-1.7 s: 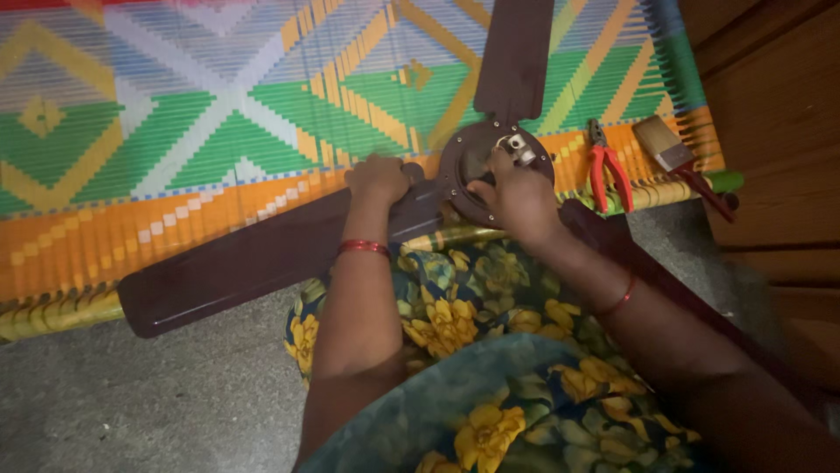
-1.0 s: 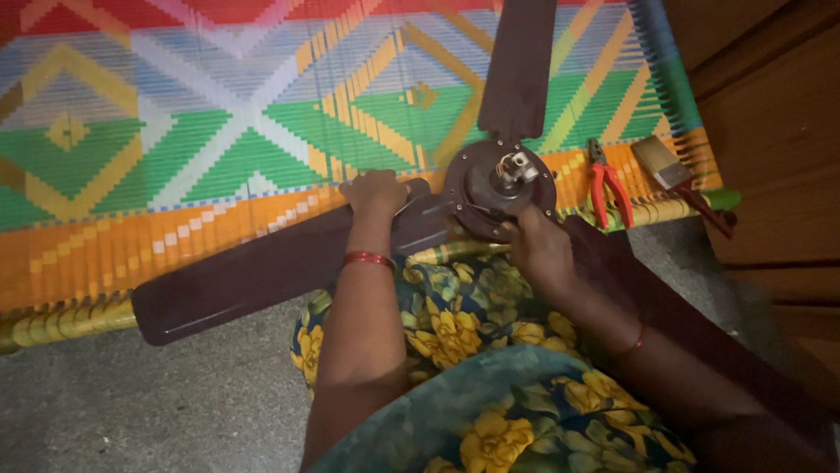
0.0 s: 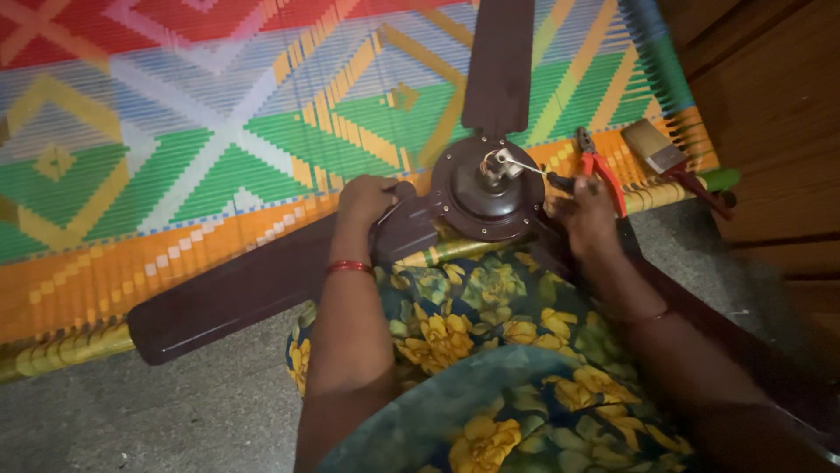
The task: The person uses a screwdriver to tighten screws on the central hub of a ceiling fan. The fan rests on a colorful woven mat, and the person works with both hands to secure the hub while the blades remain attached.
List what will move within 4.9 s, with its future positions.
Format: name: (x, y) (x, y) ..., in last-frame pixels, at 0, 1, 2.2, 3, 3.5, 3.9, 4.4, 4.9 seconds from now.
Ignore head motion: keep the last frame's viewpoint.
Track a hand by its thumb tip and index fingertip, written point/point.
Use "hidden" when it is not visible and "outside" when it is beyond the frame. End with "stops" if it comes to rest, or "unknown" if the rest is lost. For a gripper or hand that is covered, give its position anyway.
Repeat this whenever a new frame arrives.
black-handled screwdriver: (549, 177) (613, 169) hidden hidden hidden (559, 195) (536, 236) (539, 236)
left hand: (395, 200)/(396, 181) (394, 189)/(386, 172) (447, 189)/(451, 188) (405, 187)/(400, 191) (412, 186)/(414, 190) (423, 189)/(426, 194) stops
right hand: (583, 178)/(579, 176) (632, 128)/(643, 128) (479, 215)/(474, 200) (566, 173)/(581, 160) (579, 175)/(600, 174) (557, 193)/(565, 172) (522, 241)/(520, 213) (519, 223)/(516, 204)

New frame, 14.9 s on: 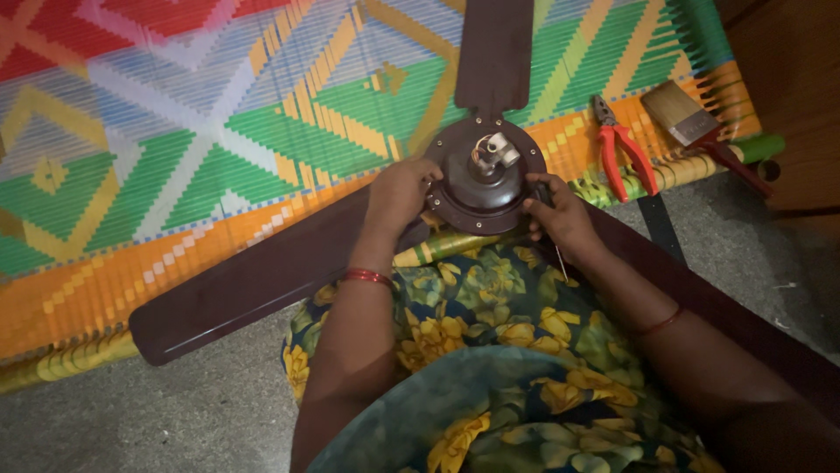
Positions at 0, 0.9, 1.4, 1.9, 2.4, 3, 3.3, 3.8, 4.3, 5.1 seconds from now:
left hand: (426, 182)/(437, 175) (426, 180)/(425, 181) (431, 180)/(428, 178) (437, 174)/(428, 176) (436, 182)/(420, 183) (422, 185)/(419, 177) (421, 180)/(427, 178) (426, 183)/(429, 180) (426, 183)/(431, 180) (434, 179)/(430, 172)

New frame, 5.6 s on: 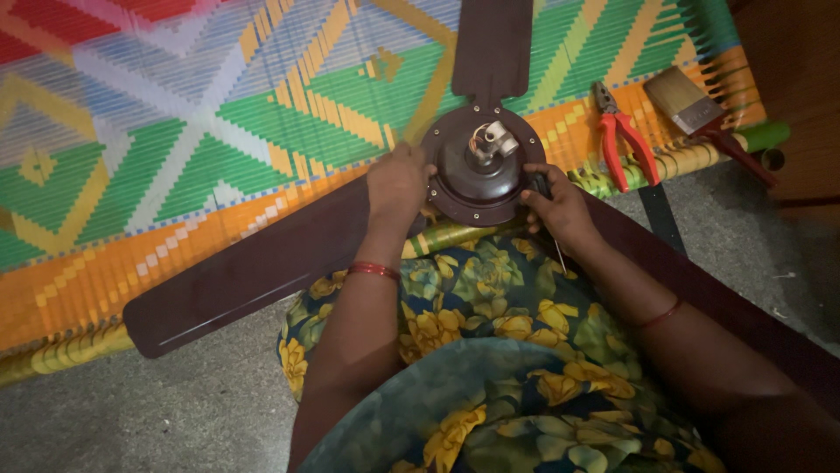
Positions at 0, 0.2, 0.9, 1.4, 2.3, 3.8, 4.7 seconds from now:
left hand: (431, 169)/(417, 161) (414, 166)/(417, 161) (415, 156)/(421, 154) (420, 161)/(425, 161) (424, 170)/(427, 168) stops

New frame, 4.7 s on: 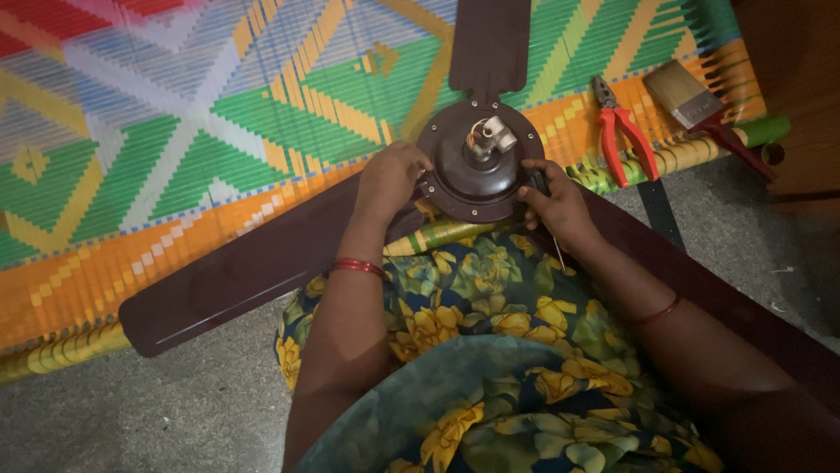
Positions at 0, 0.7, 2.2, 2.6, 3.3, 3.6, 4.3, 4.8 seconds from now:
black-handled screwdriver: (545, 201) (546, 201) (547, 200) (547, 200) (552, 194) (555, 189) (504, 99) (462, 118)
right hand: (521, 192)/(524, 165) (522, 191)/(526, 166) (522, 193)/(526, 165) (522, 191)/(527, 165) (528, 186)/(534, 160) (533, 184)/(540, 158) (507, 118)/(504, 82) (470, 116)/(469, 92)

